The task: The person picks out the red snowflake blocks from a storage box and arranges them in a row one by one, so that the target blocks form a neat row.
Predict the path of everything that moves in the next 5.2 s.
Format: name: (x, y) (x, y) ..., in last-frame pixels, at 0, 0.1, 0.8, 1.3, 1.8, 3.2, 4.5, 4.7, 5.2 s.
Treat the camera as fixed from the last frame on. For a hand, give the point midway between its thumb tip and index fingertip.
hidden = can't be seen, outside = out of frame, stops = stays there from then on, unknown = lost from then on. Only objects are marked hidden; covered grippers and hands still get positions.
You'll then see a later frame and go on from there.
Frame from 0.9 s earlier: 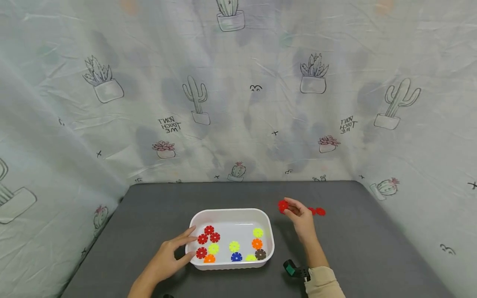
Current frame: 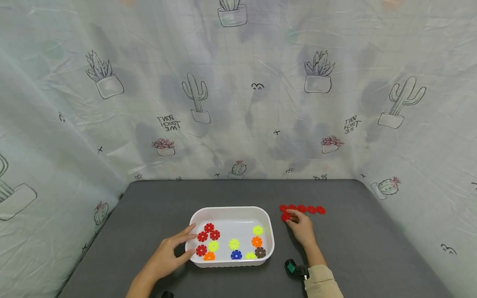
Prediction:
right hand: (286, 218) (285, 218) (287, 216) (283, 209) (273, 207) (210, 225) (212, 236) stops

